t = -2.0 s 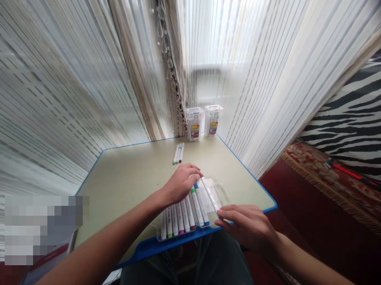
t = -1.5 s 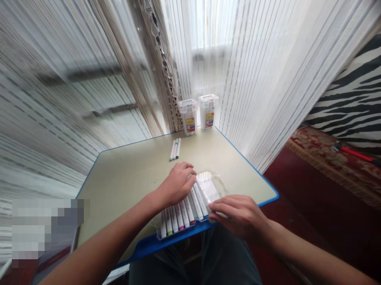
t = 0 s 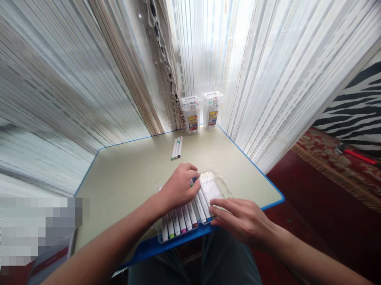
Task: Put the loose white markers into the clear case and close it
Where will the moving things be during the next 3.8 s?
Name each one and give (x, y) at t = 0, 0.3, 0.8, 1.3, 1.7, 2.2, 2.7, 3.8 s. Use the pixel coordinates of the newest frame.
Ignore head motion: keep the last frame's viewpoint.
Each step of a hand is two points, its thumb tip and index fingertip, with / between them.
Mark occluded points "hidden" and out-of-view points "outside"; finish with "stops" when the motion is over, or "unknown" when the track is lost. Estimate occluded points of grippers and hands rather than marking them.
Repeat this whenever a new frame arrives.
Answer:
white marker with mint green ends: (174, 148) (174, 148) (174, 148) (174, 148) (174, 146) (165, 155) stops
left hand: (199, 181)/(203, 180) (199, 171)/(199, 164) (169, 163)/(170, 161) (176, 156)/(176, 149) (174, 151)/(174, 154) (159, 159)/(164, 154) (163, 160)/(169, 152) (163, 163)/(167, 159)
right hand: (215, 221)/(210, 213) (218, 222)/(213, 211) (215, 182)/(211, 176) (184, 131)/(186, 134) (190, 142)/(189, 142) (188, 142)/(187, 144) (172, 149)/(174, 151) (174, 153)/(176, 147)

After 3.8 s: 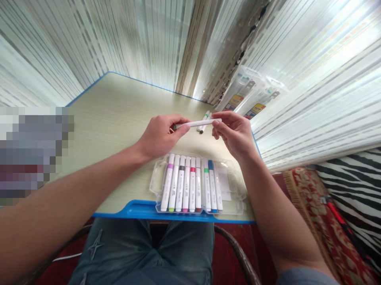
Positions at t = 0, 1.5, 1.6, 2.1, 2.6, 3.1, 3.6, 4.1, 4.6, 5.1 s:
white marker with mint green ends: (198, 123) (192, 117) (199, 116) (197, 113) (197, 111) (197, 110) (198, 109) (198, 108) (198, 108) (199, 111)
left hand: (191, 128)/(192, 126) (191, 118)/(190, 117) (186, 112)/(187, 114) (175, 103)/(184, 109) (171, 100)/(175, 104) (173, 106)/(178, 102) (178, 110)/(178, 98) (180, 106)/(178, 99) (181, 108)/(179, 101) (182, 110)/(182, 105)
right hand: (213, 123)/(213, 118) (212, 122)/(208, 125) (216, 119)/(211, 121) (224, 113)/(214, 115) (223, 113)/(216, 117) (218, 118)/(215, 112) (219, 116)/(215, 112) (216, 120)/(216, 108) (216, 120)/(214, 110) (221, 119)/(217, 112)

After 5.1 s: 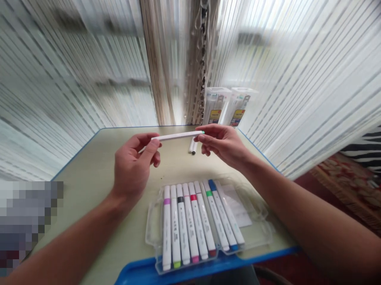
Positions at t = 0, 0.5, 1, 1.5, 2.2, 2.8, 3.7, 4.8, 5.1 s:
left hand: (161, 140)/(160, 135) (162, 139)/(161, 135) (165, 146)/(161, 137) (166, 145)/(161, 135) (157, 140)/(159, 135) (160, 140)/(159, 135) (156, 142)/(159, 134) (152, 138)/(157, 134) (154, 137)/(158, 134)

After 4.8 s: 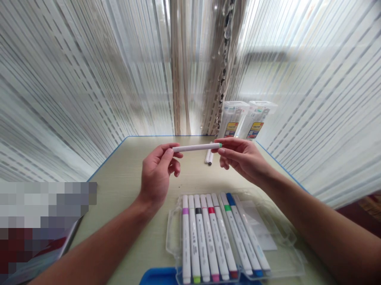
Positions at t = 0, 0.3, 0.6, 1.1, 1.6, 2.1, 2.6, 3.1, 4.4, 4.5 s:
left hand: (175, 150)/(179, 146) (178, 149)/(180, 146) (180, 151)/(181, 147) (181, 150)/(181, 148) (183, 150)/(181, 146) (178, 150)/(180, 145) (180, 151)/(180, 144) (182, 150)/(181, 145) (183, 149)/(183, 155) (182, 148)/(183, 156)

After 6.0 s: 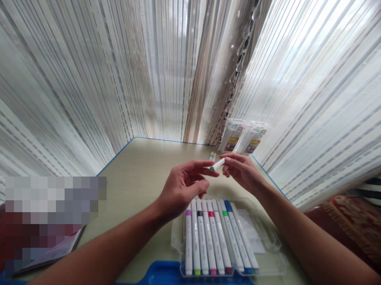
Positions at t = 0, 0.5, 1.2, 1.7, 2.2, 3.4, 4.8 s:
white marker with mint green ends: (218, 165) (213, 160) (197, 165) (195, 167) (201, 171) (270, 211) (257, 229)
left hand: (214, 183)/(217, 165) (199, 164)/(198, 164) (192, 163)/(192, 162) (190, 162)/(191, 162) (191, 161)/(192, 162) (260, 195)/(255, 193) (240, 197)/(242, 204)
right hand: (225, 159)/(221, 158) (228, 161)/(227, 156) (236, 154)/(226, 155) (235, 155)/(226, 155) (240, 151)/(231, 152) (300, 258)/(295, 244) (272, 269)/(261, 257)

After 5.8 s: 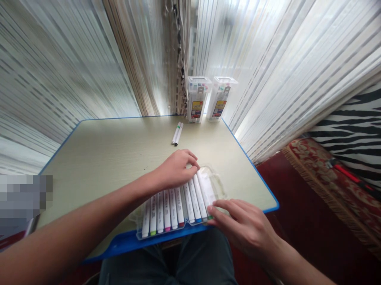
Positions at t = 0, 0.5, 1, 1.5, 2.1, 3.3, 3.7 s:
white marker with green band: (176, 133) (176, 133) (176, 133) (176, 133) (176, 133) (169, 132) (168, 141)
left hand: (196, 167)/(201, 173) (196, 168)/(201, 174) (196, 166)/(198, 168) (179, 166)/(184, 167) (173, 167)/(178, 171) (160, 153)/(165, 157) (151, 141)/(158, 140)
right hand: (212, 220)/(209, 211) (213, 219)/(209, 211) (213, 217)/(210, 203) (202, 186)/(196, 178) (192, 172)/(186, 172) (170, 140)/(177, 140) (178, 153)/(183, 157)

